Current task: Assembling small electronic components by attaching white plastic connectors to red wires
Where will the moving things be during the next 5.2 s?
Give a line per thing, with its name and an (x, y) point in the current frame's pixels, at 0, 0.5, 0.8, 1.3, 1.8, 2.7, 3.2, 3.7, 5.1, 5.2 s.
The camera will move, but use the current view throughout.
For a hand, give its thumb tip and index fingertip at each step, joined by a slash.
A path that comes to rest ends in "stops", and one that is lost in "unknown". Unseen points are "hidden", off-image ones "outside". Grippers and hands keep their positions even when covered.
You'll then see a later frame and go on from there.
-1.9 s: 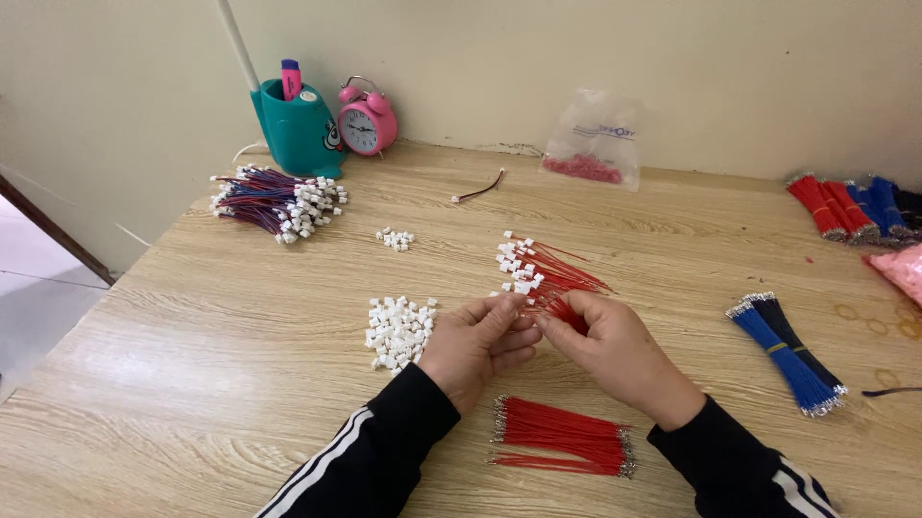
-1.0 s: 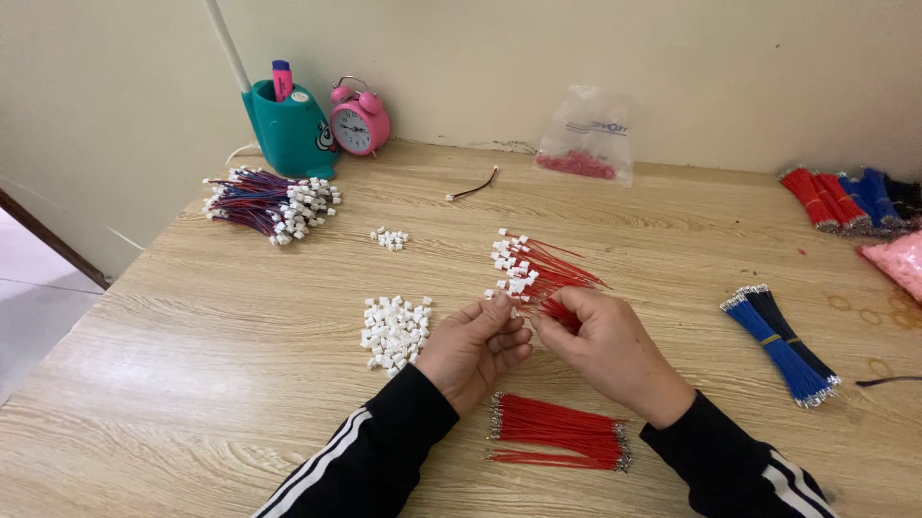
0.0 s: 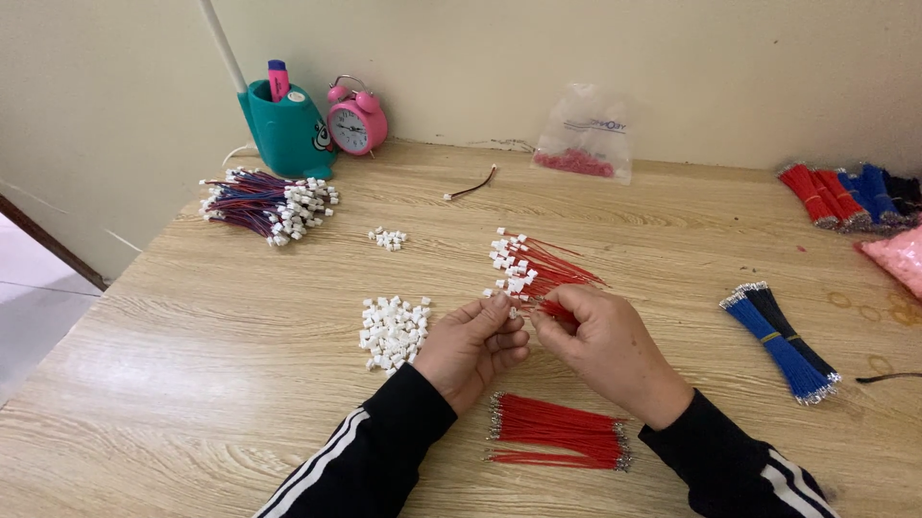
left hand: (502, 297)/(515, 308) (513, 301)/(518, 310) (516, 305)/(518, 317) (436, 285)/(428, 267) (430, 292)/(431, 292) (517, 310)/(519, 305) (502, 301)/(509, 293) (498, 298)/(509, 294) (502, 299)/(504, 284) (458, 290)/(457, 274)
right hand: (538, 319)/(547, 323) (536, 323)/(541, 321) (532, 324)/(533, 322) (546, 291)/(544, 295) (569, 272)/(559, 269) (527, 310)/(522, 310) (536, 311)/(533, 314) (534, 317)/(532, 323) (537, 306)/(531, 313) (553, 298)/(549, 304)

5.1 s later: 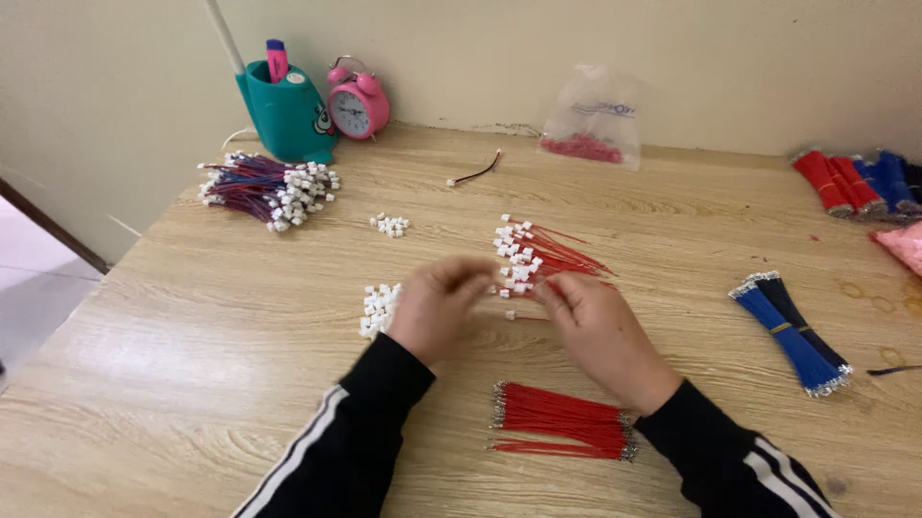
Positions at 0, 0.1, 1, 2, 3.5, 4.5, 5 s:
left hand: (506, 287)/(508, 272) (461, 278)/(461, 261) (522, 300)/(522, 289) (503, 281)/(508, 294) (515, 288)/(514, 296) (459, 338)/(454, 326) (521, 306)/(523, 307)
right hand: (542, 294)/(536, 301) (558, 286)/(554, 292) (542, 291)/(532, 302) (539, 300)/(537, 311) (530, 307)/(529, 311) (553, 274)/(546, 279) (530, 309)/(542, 322)

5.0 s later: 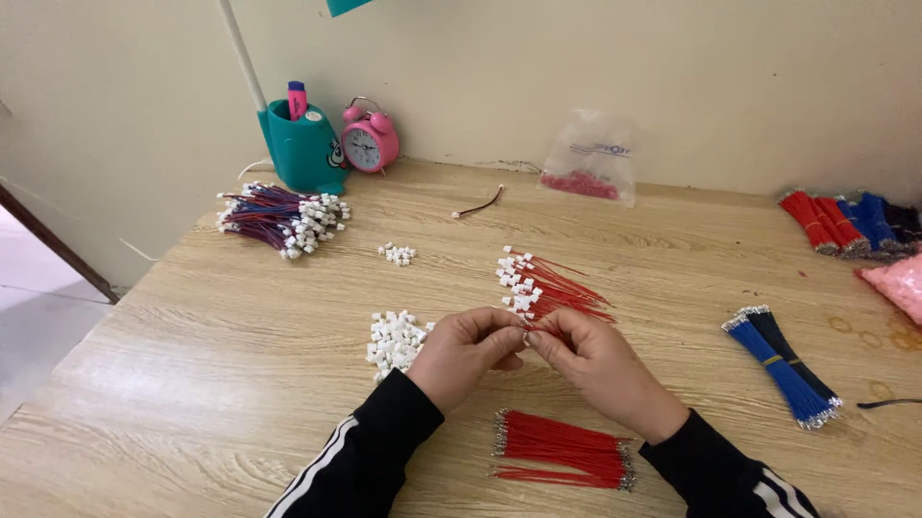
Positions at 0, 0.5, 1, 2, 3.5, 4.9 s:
left hand: (523, 334)/(524, 336) (518, 328)/(521, 319) (511, 322)/(519, 317) (515, 326)/(521, 324) (517, 333)/(525, 329) (517, 334)/(521, 332)
right hand: (530, 337)/(542, 351) (535, 329)/(531, 329) (540, 330)/(536, 330) (536, 335)/(548, 343) (533, 342)/(541, 350) (527, 340)/(527, 348)

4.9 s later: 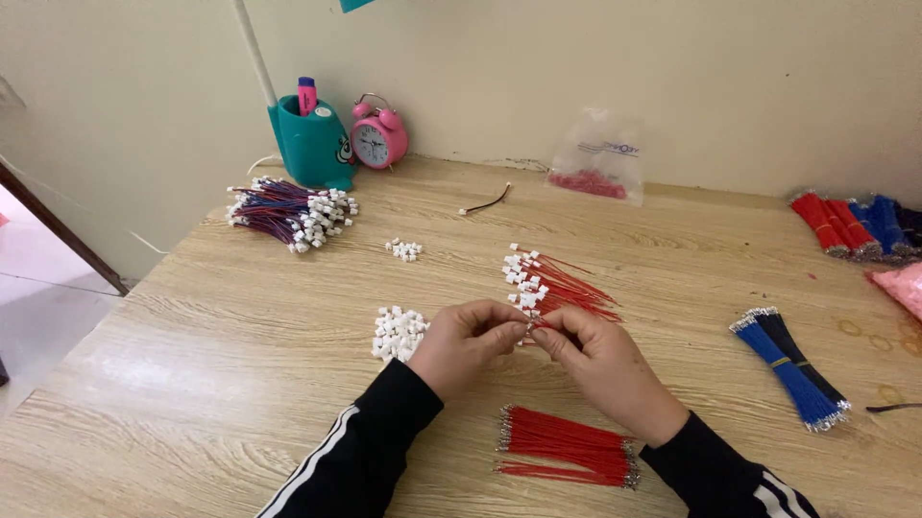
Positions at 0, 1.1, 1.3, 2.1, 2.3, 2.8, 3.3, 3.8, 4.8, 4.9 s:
left hand: (523, 329)/(526, 328) (519, 324)/(529, 317) (511, 318)/(522, 309) (518, 325)/(528, 314) (518, 326)/(527, 316) (524, 333)/(530, 322) (507, 313)/(513, 299) (450, 349)/(440, 327) (501, 336)/(498, 324) (504, 329)/(512, 317)
right hand: (533, 336)/(532, 344) (544, 326)/(540, 325) (545, 326)/(541, 331) (545, 332)/(553, 341) (544, 333)/(556, 343) (542, 336)/(552, 347) (545, 324)/(542, 328) (564, 301)/(555, 313) (543, 333)/(540, 336) (542, 330)/(538, 336)

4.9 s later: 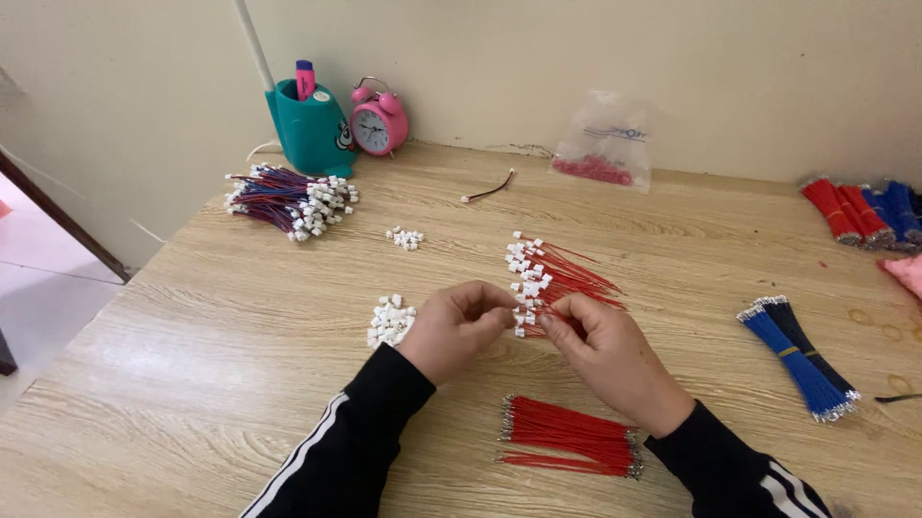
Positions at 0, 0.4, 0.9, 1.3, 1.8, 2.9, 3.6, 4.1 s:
left hand: (507, 319)/(516, 306) (522, 316)/(524, 310) (505, 299)/(517, 295) (506, 299)/(516, 300) (517, 305)/(524, 303) (520, 312)/(526, 307) (429, 384)/(413, 277) (464, 328)/(458, 327)
right hand: (546, 320)/(542, 326) (541, 317)/(536, 315) (548, 318)/(545, 322) (546, 319)/(542, 322) (543, 324)/(543, 325) (540, 330)/(540, 325) (586, 281)/(574, 270) (540, 320)/(531, 321)

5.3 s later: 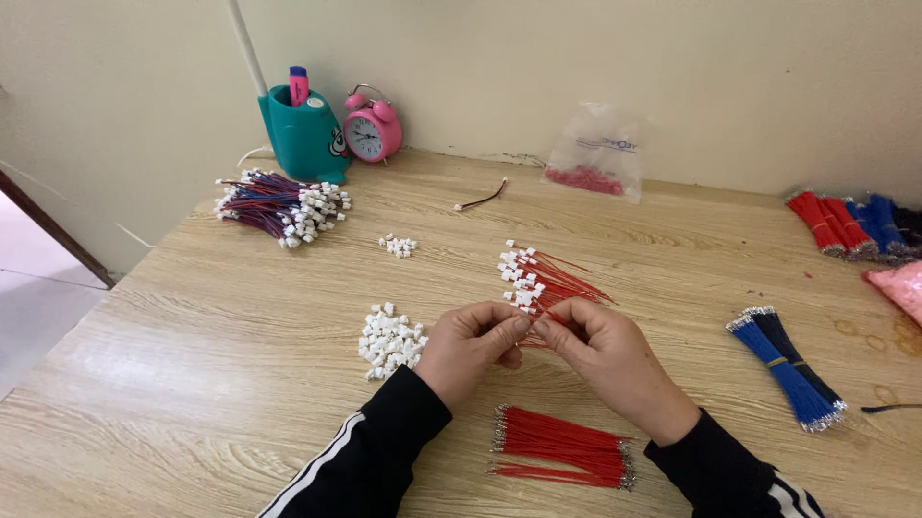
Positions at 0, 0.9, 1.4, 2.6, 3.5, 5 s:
pile of red wires with white connectors: (546, 279) (546, 279) (546, 279) (546, 279) (549, 265) (561, 266)
left hand: (526, 323)/(528, 329) (514, 326)/(520, 309) (517, 326)/(523, 310) (427, 381)/(387, 281) (469, 288)/(483, 278) (488, 320)/(482, 317)
right hand: (538, 327)/(538, 333) (543, 327)/(543, 332) (547, 330)/(547, 336) (571, 293)/(559, 289) (524, 306)/(525, 304) (533, 312)/(526, 315)

